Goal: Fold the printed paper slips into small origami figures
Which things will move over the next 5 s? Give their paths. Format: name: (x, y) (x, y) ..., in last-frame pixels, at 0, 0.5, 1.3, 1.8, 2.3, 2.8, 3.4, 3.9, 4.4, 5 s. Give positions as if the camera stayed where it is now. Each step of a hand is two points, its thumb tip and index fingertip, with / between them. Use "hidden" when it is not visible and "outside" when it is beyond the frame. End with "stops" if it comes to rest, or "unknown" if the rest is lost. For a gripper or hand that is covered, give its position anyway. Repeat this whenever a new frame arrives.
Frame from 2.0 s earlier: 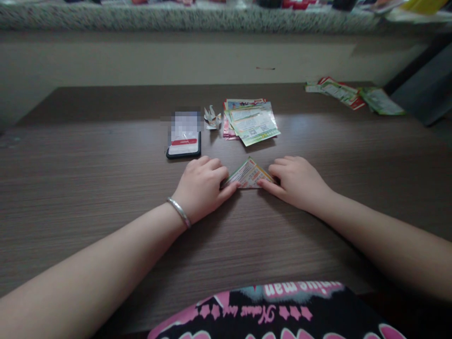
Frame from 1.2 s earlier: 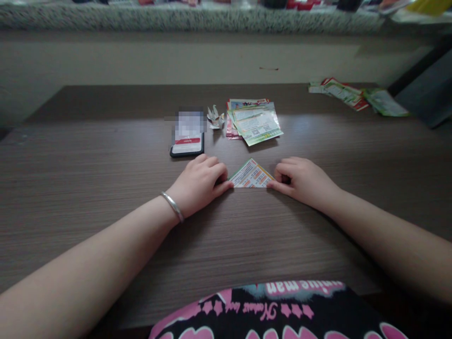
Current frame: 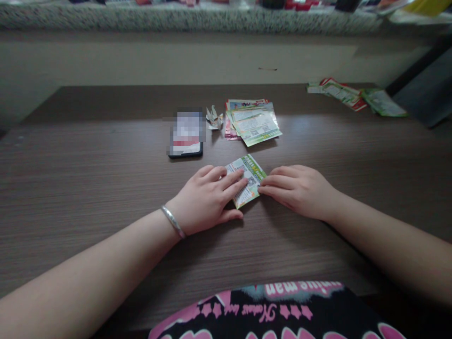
left hand: (243, 215)/(248, 182) (244, 211)/(241, 198) (244, 198)/(238, 202) (239, 189)/(232, 194) (238, 185)/(233, 187) (237, 180)/(232, 183) (237, 179)/(231, 182) (237, 180)/(233, 180) (237, 197)/(238, 187) (234, 195)/(241, 186)
right hand: (269, 196)/(259, 191) (269, 195)/(260, 192) (269, 198)/(260, 195) (267, 194)/(261, 194) (265, 197)/(253, 192) (262, 191)/(251, 189) (263, 191)/(251, 188) (263, 190)/(250, 188) (266, 187)/(255, 185) (265, 186)/(254, 186)

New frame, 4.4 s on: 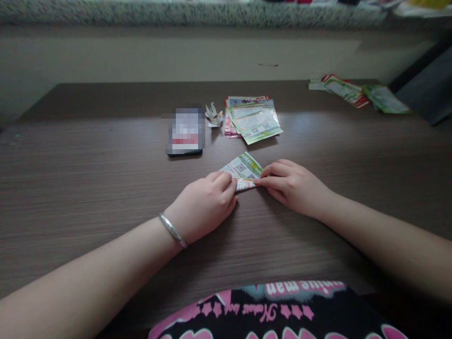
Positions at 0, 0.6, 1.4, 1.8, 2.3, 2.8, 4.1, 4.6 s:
left hand: (236, 197)/(236, 186) (232, 194)/(239, 185) (241, 203)/(248, 184) (243, 203)/(250, 184) (243, 204)/(248, 184) (244, 204)/(253, 182) (239, 194)/(248, 179) (239, 196)/(239, 196)
right hand: (265, 186)/(254, 184) (264, 186)/(253, 185) (272, 184)/(263, 186) (273, 186)/(263, 187) (272, 183)/(266, 183) (270, 181)/(263, 181) (270, 183)/(263, 182) (269, 188)/(261, 189)

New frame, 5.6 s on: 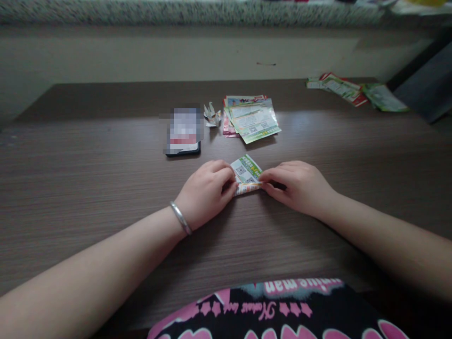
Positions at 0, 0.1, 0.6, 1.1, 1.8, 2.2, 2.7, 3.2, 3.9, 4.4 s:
left hand: (237, 183)/(233, 187) (237, 182)/(233, 186) (236, 182)/(230, 185) (236, 182)/(229, 186) (237, 182)/(236, 185) (240, 196)/(245, 184) (236, 195)/(245, 183) (242, 200)/(250, 185) stops
right hand: (265, 186)/(261, 184) (264, 187)/(260, 186) (261, 191)/(260, 189) (262, 191)/(261, 190) (263, 189)/(261, 188) (264, 186)/(264, 186) (264, 186)/(265, 186) (265, 185)/(259, 185) (275, 180)/(272, 183) (275, 181)/(268, 184)

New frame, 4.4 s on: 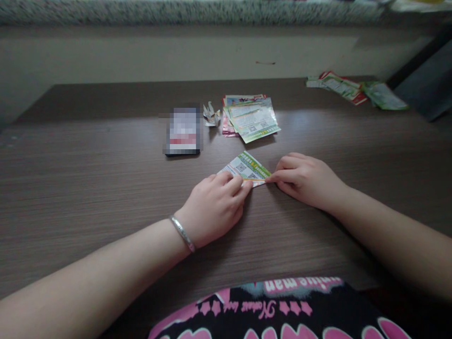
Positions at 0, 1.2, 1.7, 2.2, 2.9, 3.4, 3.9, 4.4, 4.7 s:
right hand: (276, 179)/(269, 183) (267, 181)/(265, 179) (268, 181)/(266, 180) (270, 187)/(261, 184) (275, 183)/(271, 184) (282, 178)/(277, 181) (273, 183)/(267, 183) (275, 181)/(265, 180) (272, 187)/(271, 187)

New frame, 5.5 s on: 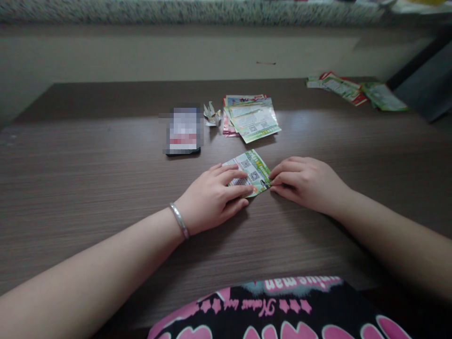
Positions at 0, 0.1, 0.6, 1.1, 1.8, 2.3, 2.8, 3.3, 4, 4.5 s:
left hand: (245, 200)/(253, 193) (247, 200)/(253, 193) (242, 180)/(236, 184) (240, 179)/(235, 182) (239, 177)/(235, 180) (240, 177)/(235, 181) (245, 196)/(246, 188) (249, 201)/(253, 185) (249, 203)/(251, 183) (249, 203)/(258, 184)
right hand: (273, 188)/(275, 188) (272, 188)/(274, 188) (267, 186)/(270, 186) (264, 185)/(258, 179) (263, 186)/(259, 186) (263, 186)/(249, 185) (266, 185)/(254, 184) (268, 184)/(264, 184) (271, 182)/(266, 181) (272, 182)/(265, 182)

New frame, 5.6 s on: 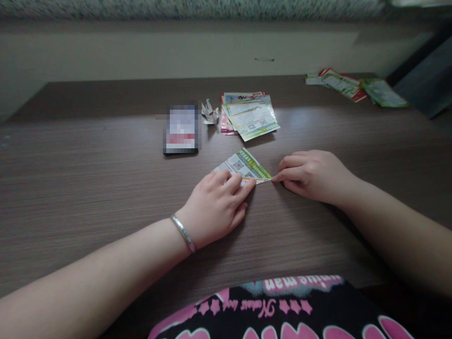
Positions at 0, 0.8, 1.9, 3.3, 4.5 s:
left hand: (247, 205)/(256, 184) (250, 204)/(258, 183) (247, 205)/(259, 184) (238, 203)/(253, 187) (209, 197)/(230, 199)
right hand: (283, 178)/(276, 183) (276, 181)/(264, 182) (283, 177)/(279, 182) (272, 185)/(270, 185) (276, 185)/(270, 184)

